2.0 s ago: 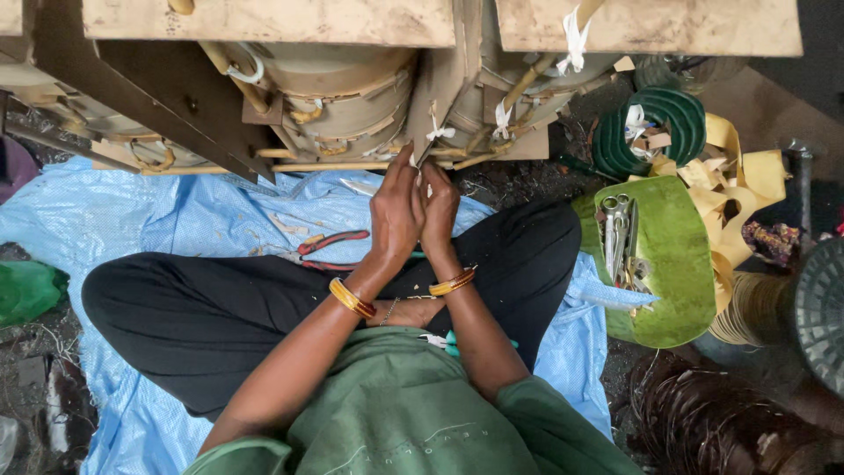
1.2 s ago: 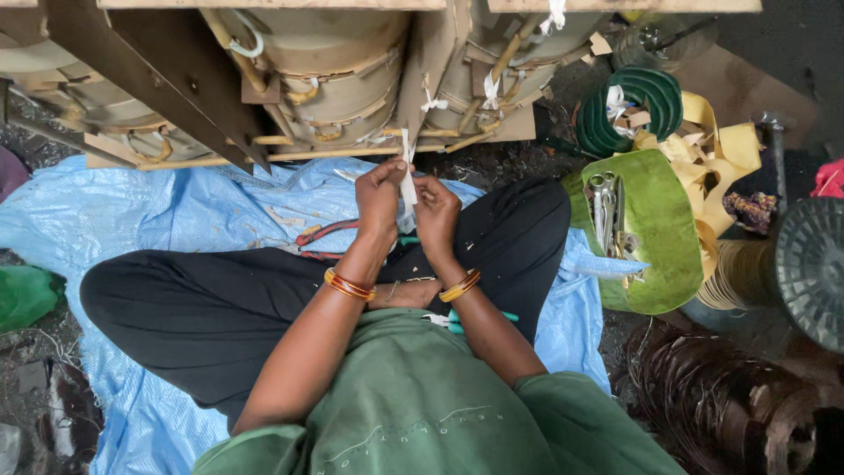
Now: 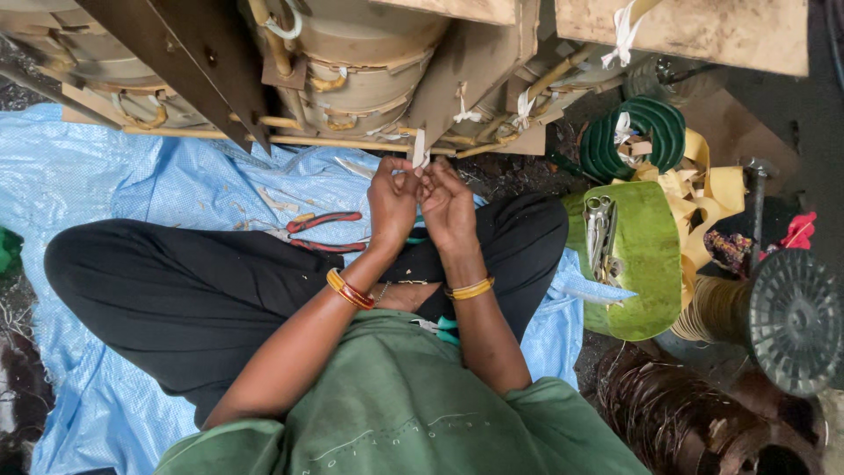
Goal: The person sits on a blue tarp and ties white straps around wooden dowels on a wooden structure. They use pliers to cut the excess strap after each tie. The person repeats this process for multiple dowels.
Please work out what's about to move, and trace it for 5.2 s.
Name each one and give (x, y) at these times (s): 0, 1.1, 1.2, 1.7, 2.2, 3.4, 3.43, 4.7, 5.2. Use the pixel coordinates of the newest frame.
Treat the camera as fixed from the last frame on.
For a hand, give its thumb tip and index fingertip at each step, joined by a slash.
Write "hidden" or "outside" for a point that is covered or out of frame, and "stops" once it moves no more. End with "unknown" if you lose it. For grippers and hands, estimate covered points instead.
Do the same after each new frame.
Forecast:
white cloth strap: (419, 153) (422, 157) (425, 156) (409, 166) (417, 178) (420, 163) (420, 163) (427, 193) (417, 164)
teal-handled cutting pliers: (446, 330) (446, 330) (446, 330) (446, 330) (446, 330) (446, 330) (446, 330) (446, 330) (465, 315)
left hand: (418, 167)/(413, 168) (405, 157)/(404, 162) (402, 156)/(402, 167) (394, 162)/(396, 185) (414, 196)/(418, 187) (407, 177)/(415, 160) (405, 178)/(412, 163) (408, 153)/(416, 160) (425, 168)/(417, 154)
right hand: (435, 165)/(433, 155) (454, 181)/(460, 182) (456, 176)/(459, 177) (446, 188)/(442, 186) (432, 184)/(417, 168) (433, 190)/(417, 175) (434, 190)/(420, 175) (428, 256)/(406, 239) (474, 335)/(481, 316)

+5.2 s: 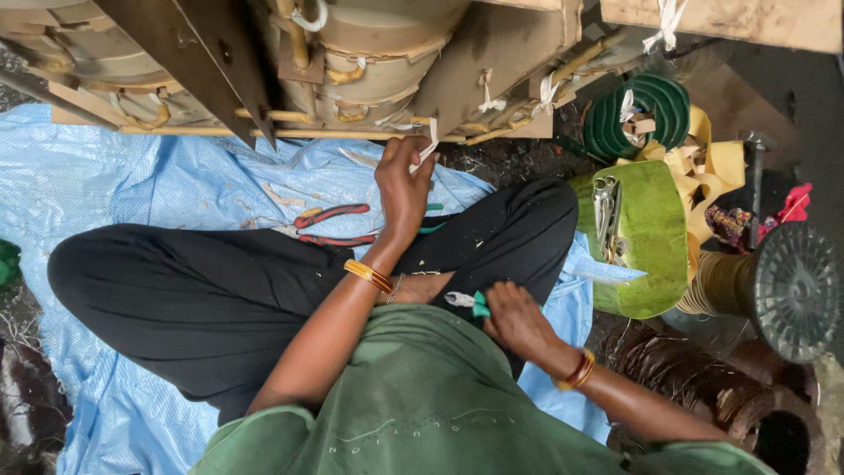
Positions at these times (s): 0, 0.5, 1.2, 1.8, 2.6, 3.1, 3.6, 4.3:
white cloth strap: (426, 153) (434, 148) (427, 174) (398, 207) (436, 202) (392, 237) (409, 185) (418, 178)
teal-handled cutting pliers: (479, 303) (468, 176) (457, 164) (456, 225) (471, 318) stops
left hand: (434, 156)/(425, 143) (432, 151)/(438, 158) (432, 156)/(433, 159) (402, 158)/(407, 164) (419, 184)/(425, 179) (436, 139)/(439, 135) (401, 164)/(396, 163) (408, 140)/(403, 132)
right hand: (487, 322)/(492, 303) (459, 183)/(459, 162) (448, 177)/(447, 161) (456, 245)/(465, 239) (442, 155)/(436, 153) (452, 120)/(431, 119) (404, 141)/(397, 141) (412, 148)/(404, 143)

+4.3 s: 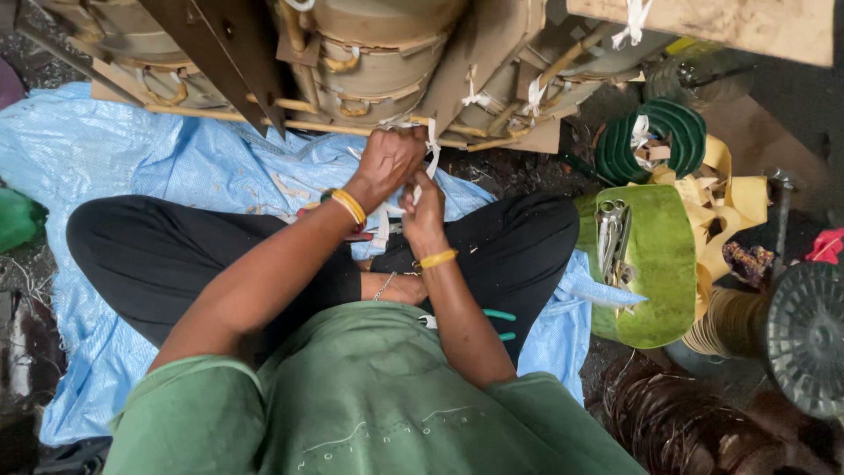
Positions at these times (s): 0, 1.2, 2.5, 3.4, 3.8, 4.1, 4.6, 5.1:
white cloth strap: (422, 182) (422, 183) (425, 187) (423, 171) (418, 164) (419, 177) (431, 191) (422, 180)
left hand: (415, 145)/(412, 137) (429, 156)/(436, 161) (428, 168)/(430, 176) (410, 171)/(413, 183) (398, 156)/(400, 174) (412, 187)/(414, 177) (416, 167)/(417, 164) (412, 165)/(414, 144)
right hand: (418, 152)/(411, 148) (429, 180)/(437, 167) (429, 186)/(423, 176) (426, 201)/(434, 193) (434, 183)/(444, 181) (428, 184)/(428, 174) (435, 174)/(425, 167) (421, 158)/(424, 158)

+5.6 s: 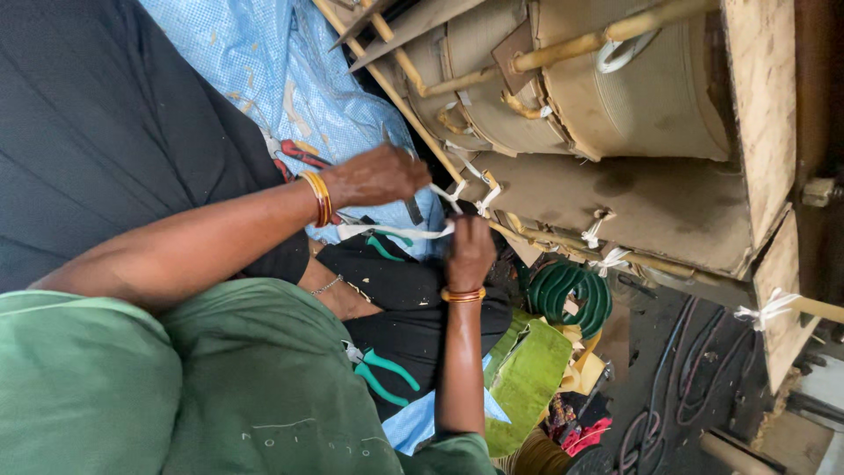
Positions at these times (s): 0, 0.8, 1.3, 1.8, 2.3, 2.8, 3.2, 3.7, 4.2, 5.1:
white cloth strap: (425, 230) (440, 206) (448, 191) (440, 200) (451, 194) (439, 224) (433, 209) (395, 166) (397, 142) (470, 159)
teal-handled cutting pliers: (377, 369) (377, 369) (377, 369) (392, 351) (468, 269) (457, 229) (456, 225) (412, 211) (384, 212) (384, 212)
left hand: (416, 189)/(413, 184) (459, 189)/(454, 201) (460, 206)/(448, 188) (439, 204)/(446, 192) (443, 200)/(444, 199) (449, 206)/(447, 214) (447, 200)/(444, 204) (400, 141)/(406, 148) (383, 84)/(391, 76) (492, 42)/(515, 26)
right hand: (458, 229)/(454, 214) (412, 216)/(420, 216) (396, 284)/(388, 256) (380, 359)/(400, 325) (457, 275)/(451, 268) (444, 232)/(450, 217) (443, 221)/(453, 212) (392, 214)/(410, 192) (438, 155)/(417, 138) (516, 65)/(499, 49)

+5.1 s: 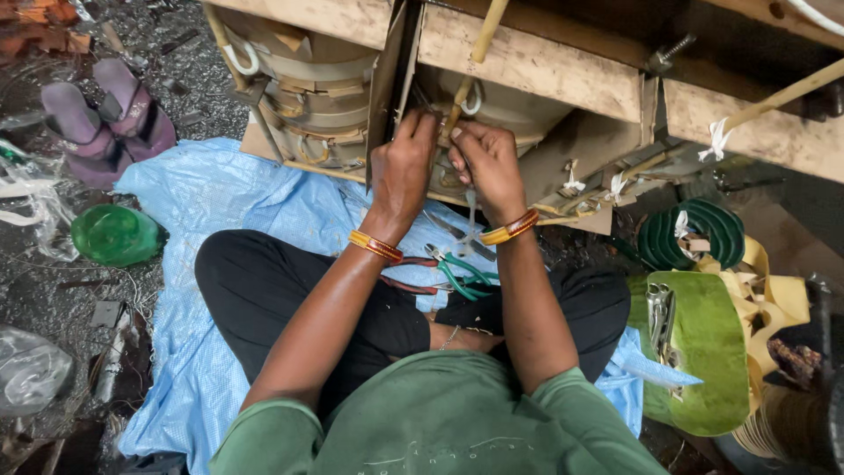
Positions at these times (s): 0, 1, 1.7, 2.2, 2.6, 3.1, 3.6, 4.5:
white cloth strap: (468, 198) (457, 154) (456, 155) (437, 178) (445, 178) (442, 160) (453, 154) (444, 159)
left hand: (430, 134)/(435, 118) (428, 155)/(428, 131) (430, 147)/(423, 138) (427, 169)/(439, 169) (438, 171)/(449, 169) (432, 164)/(438, 174) (445, 173)/(449, 175) (422, 184)/(433, 159)
right hand: (453, 132)/(440, 131) (449, 161)/(444, 159) (448, 158)/(454, 142) (448, 166)/(448, 163) (454, 195)/(448, 178) (455, 163)/(450, 175) (452, 170)/(454, 165) (469, 170)/(455, 162)

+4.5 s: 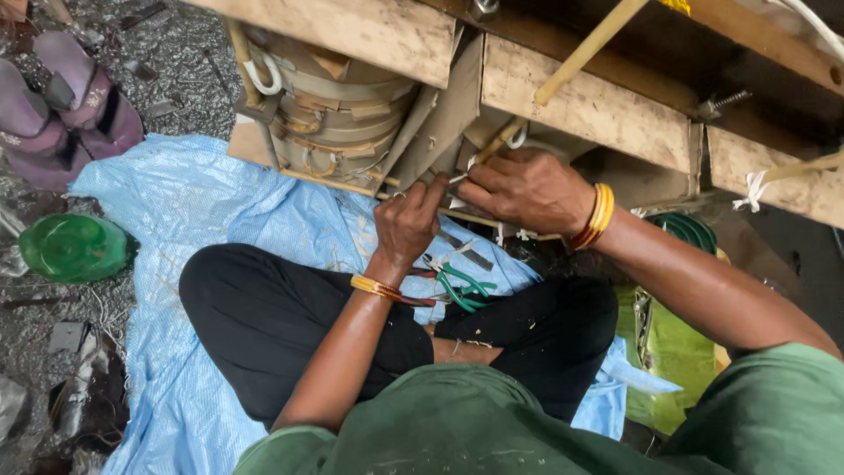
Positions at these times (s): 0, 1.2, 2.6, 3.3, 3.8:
white cloth strap: (459, 177) (473, 167) (471, 175) (475, 166) (483, 187)
left hand: (429, 198)/(444, 174) (451, 186)/(464, 155) (450, 198)/(458, 185) (453, 191)/(457, 179) (435, 194)/(427, 179)
right hand: (489, 194)/(476, 185) (471, 198)/(465, 193) (480, 197)/(485, 195) (483, 202)/(483, 196) (519, 190)/(522, 183)

